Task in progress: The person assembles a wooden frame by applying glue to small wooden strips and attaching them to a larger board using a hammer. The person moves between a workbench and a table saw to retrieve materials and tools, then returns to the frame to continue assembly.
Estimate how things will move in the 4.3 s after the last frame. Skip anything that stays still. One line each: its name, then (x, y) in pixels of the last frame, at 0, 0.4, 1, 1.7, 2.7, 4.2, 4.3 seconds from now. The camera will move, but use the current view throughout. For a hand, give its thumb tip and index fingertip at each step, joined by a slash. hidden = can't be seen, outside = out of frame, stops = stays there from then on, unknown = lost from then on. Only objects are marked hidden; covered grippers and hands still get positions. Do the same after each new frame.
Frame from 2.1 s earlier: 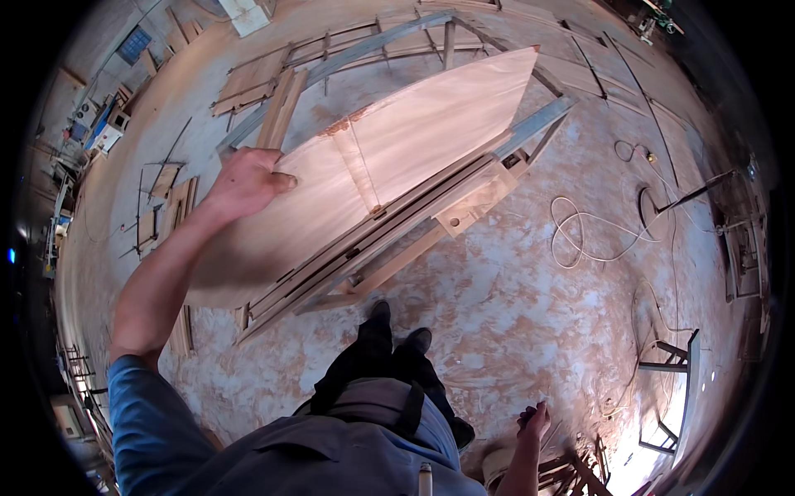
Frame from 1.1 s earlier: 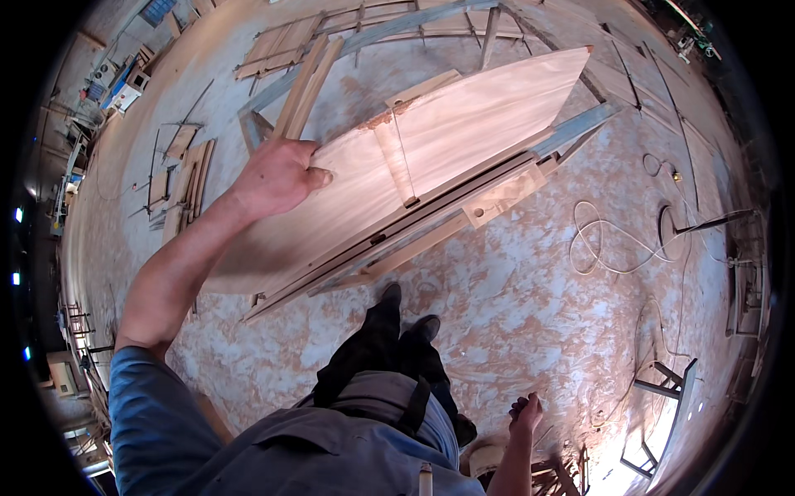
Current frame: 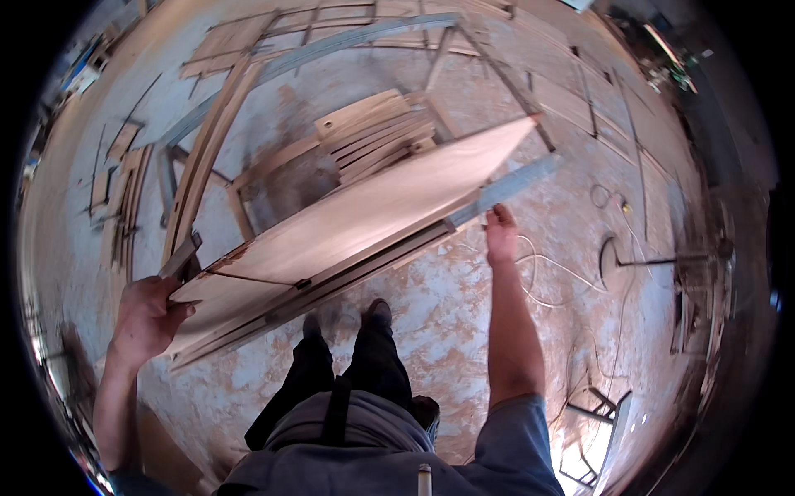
large wooden panel: (292, 260) (289, 274) (289, 270) (295, 267) (298, 278) (218, 309) (231, 300)
left hand: (190, 310)/(180, 297) (192, 315)/(185, 300) (194, 309)/(186, 292) (204, 310)/(194, 292) (189, 331)/(183, 314) (215, 319)/(195, 299) (212, 318)/(194, 293)
right hand: (489, 210)/(493, 205) (475, 200)/(482, 189) (477, 198)/(486, 186) (474, 196)/(487, 180) (472, 201)/(479, 191) (332, 249)/(317, 180) (333, 251)/(315, 187)

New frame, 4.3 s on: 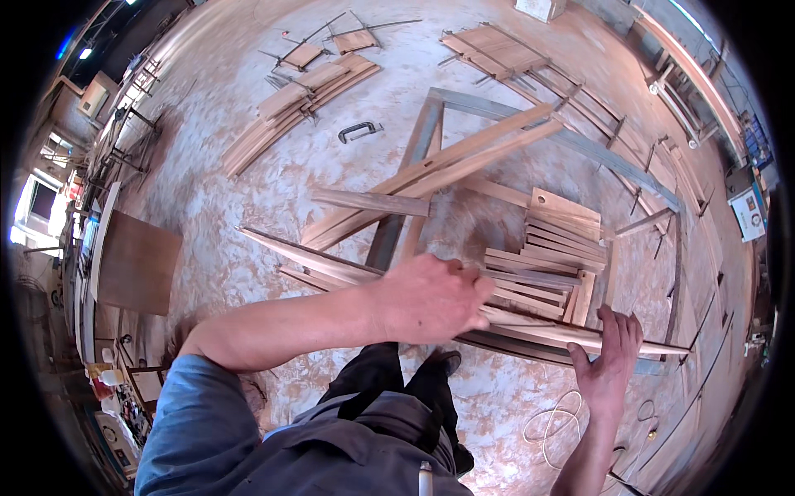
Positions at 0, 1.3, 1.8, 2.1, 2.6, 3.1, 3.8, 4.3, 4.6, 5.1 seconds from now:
large wooden panel: (491, 316) (488, 300) (513, 270) (504, 251) (461, 244) (496, 247) (507, 252) (509, 251) stops
short dark wooden strip with tenons: (370, 201) (388, 104) (462, 168) (477, 159) (454, 166) (441, 153) (462, 146) (472, 155) (486, 156) (500, 344)
left hand: (476, 321)/(470, 284) (361, 134)/(365, 113) (446, 195)/(434, 158) (465, 175)/(458, 150) (451, 173)/(443, 157) (437, 159)/(430, 149) (457, 148)/(460, 140) (466, 162)/(465, 151) (470, 165)/(468, 147) (455, 344)/(483, 334)
right hand: (578, 347)/(610, 308) (580, 323)/(601, 305) (586, 254)/(607, 234) (553, 367)/(580, 352) (499, 389)/(519, 379) (513, 303)/(492, 309) (512, 326)/(492, 311) (497, 327)/(483, 324) (477, 369)/(471, 364) (376, 462)/(381, 454)

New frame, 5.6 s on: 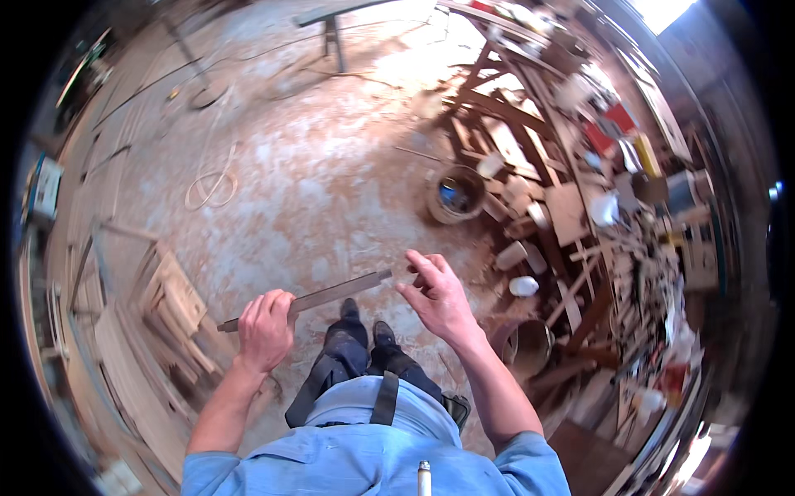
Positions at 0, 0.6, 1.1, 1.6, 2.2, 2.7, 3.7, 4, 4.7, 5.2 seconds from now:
short dark wooden strip with tenons: (308, 300) (423, 279) (518, 249) (545, 187) (573, 147) (569, 145) (568, 152) (559, 146) (540, 155) (535, 161)
thin glue brush: hidden (621, 221) (621, 221) (621, 221) (620, 215) (630, 220) (638, 214) (637, 214) (634, 210) (621, 215)
left hand: (288, 313)/(288, 300) (394, 287)/(407, 268) (516, 248)/(524, 242) (540, 201)/(534, 191) (583, 156)/(563, 134) (574, 143)/(563, 133) (573, 155)/(562, 140) (567, 151)/(555, 141) (547, 146)/(537, 153) (544, 150)/(534, 160)
right hand: (400, 286)/(405, 261) (486, 303)/(488, 302) (547, 289)/(546, 291) (585, 269)/(581, 274) (616, 221)/(611, 219) (637, 235)/(631, 235) (634, 225)/(629, 226) (633, 229)/(629, 226) (627, 231)/(626, 224) (611, 234)/(611, 227)

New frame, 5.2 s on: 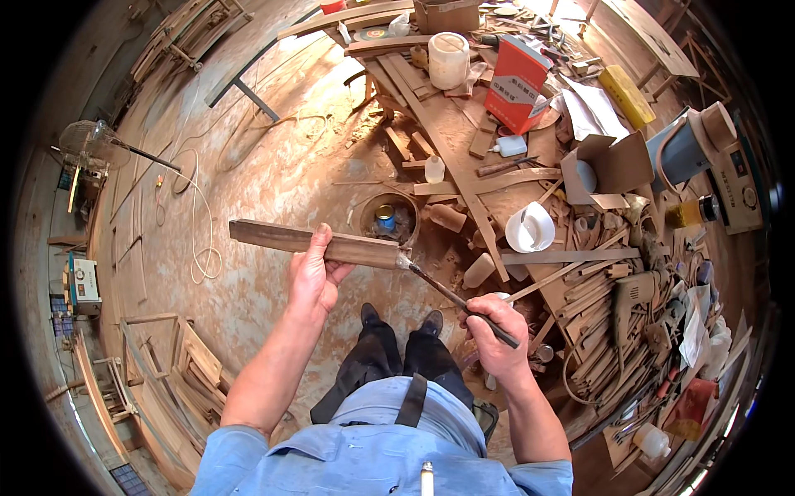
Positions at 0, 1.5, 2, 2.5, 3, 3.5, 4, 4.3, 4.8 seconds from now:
short dark wooden strip with tenons: (318, 244) (354, 301) (361, 310) (362, 318) (359, 314) (350, 289) (348, 270) (344, 270) (232, 335)
thin glue brush: (457, 301) (481, 301) (491, 293) (480, 304) (479, 303) (568, 245) (559, 243) stops
black claw hammer: (611, 414) (611, 414) (611, 414) (611, 414) (611, 414) (611, 414) (611, 414) (609, 413) (495, 432)
left hand: (323, 225)/(331, 233) (351, 320)/(343, 292) (354, 321)/(365, 315) (349, 320)/(365, 324) (347, 312)/(363, 322) (336, 306)/(349, 284) (339, 282)/(347, 259) (334, 280)/(344, 263) (228, 355)/(249, 338)
right hand: (468, 319)/(468, 307) (495, 310)/(491, 303) (535, 302)/(512, 301) (495, 323)/(490, 314) (491, 328)/(486, 319) (578, 234)/(562, 247) (609, 378)/(620, 383) (588, 420)/(583, 424) (632, 382)/(619, 382)

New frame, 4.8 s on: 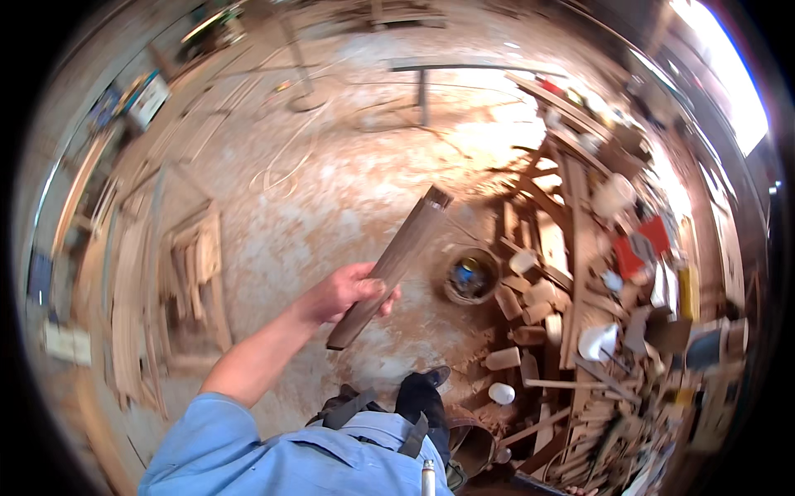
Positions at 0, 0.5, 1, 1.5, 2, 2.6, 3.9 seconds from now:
large wooden panel: (130, 291) (130, 291) (130, 291) (130, 291) (157, 304) (135, 294) (106, 288)
short dark wooden strip with tenons: (390, 267) (203, 286) (164, 259) (164, 232) (175, 230) (170, 227) (113, 204)
black claw hammer: (489, 481) (358, 341) (164, 243) (158, 211) (178, 210) (173, 214) (108, 208)
left hand: (379, 281)/(395, 281) (209, 309)/(204, 290) (165, 268)/(167, 268) (136, 286)/(132, 285) (133, 327)/(132, 323) (114, 321)/(113, 323) (102, 298)/(96, 303)
right hand: (593, 492)/(583, 488) (348, 298)/(342, 308) (169, 264)/(174, 263) (164, 237)/(169, 234) (172, 236)/(177, 234) (168, 228)/(174, 228) (111, 201)/(114, 206)

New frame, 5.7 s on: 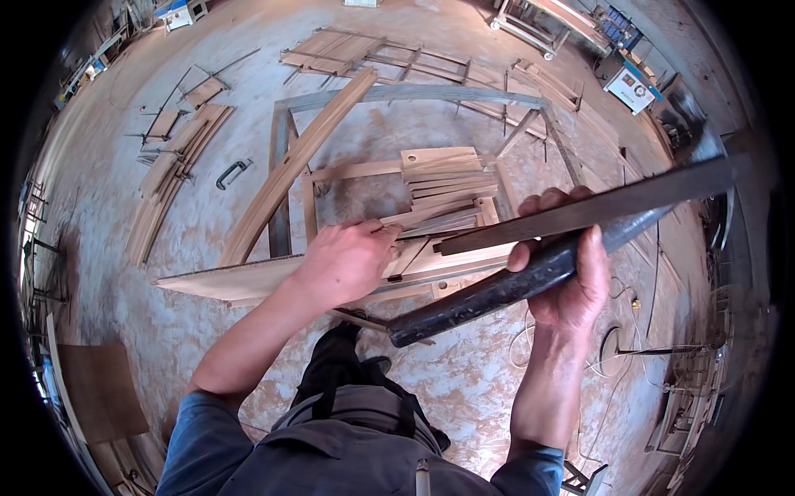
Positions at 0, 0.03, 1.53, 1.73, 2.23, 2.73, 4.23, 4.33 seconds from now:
large wooden panel: (391, 263) (391, 262) (436, 269) (439, 267) (433, 262) (441, 264) (398, 270) (399, 272)
short dark wooden strip with tenons: (584, 213) (583, 209) (318, 165) (327, 156) (343, 175) (382, 213) (421, 236) (423, 238)
black claw hammer: (559, 263) (556, 263) (465, 167) (460, 165) (451, 170) (462, 162) (527, 277) (529, 280)
left hand: (387, 254)/(386, 231) (389, 255)/(390, 227) (408, 264)/(406, 232) (413, 255)/(407, 220) (408, 264)/(415, 242) (409, 267)/(417, 232) (416, 262)/(389, 249) (417, 260)/(391, 246)
right hand: (595, 230)/(566, 188) (589, 226)/(558, 185) (459, 223)/(473, 230) (457, 224)/(471, 230) (453, 225)/(468, 226) (458, 222)/(475, 231) (531, 325)/(547, 324) (523, 326)/(541, 327)

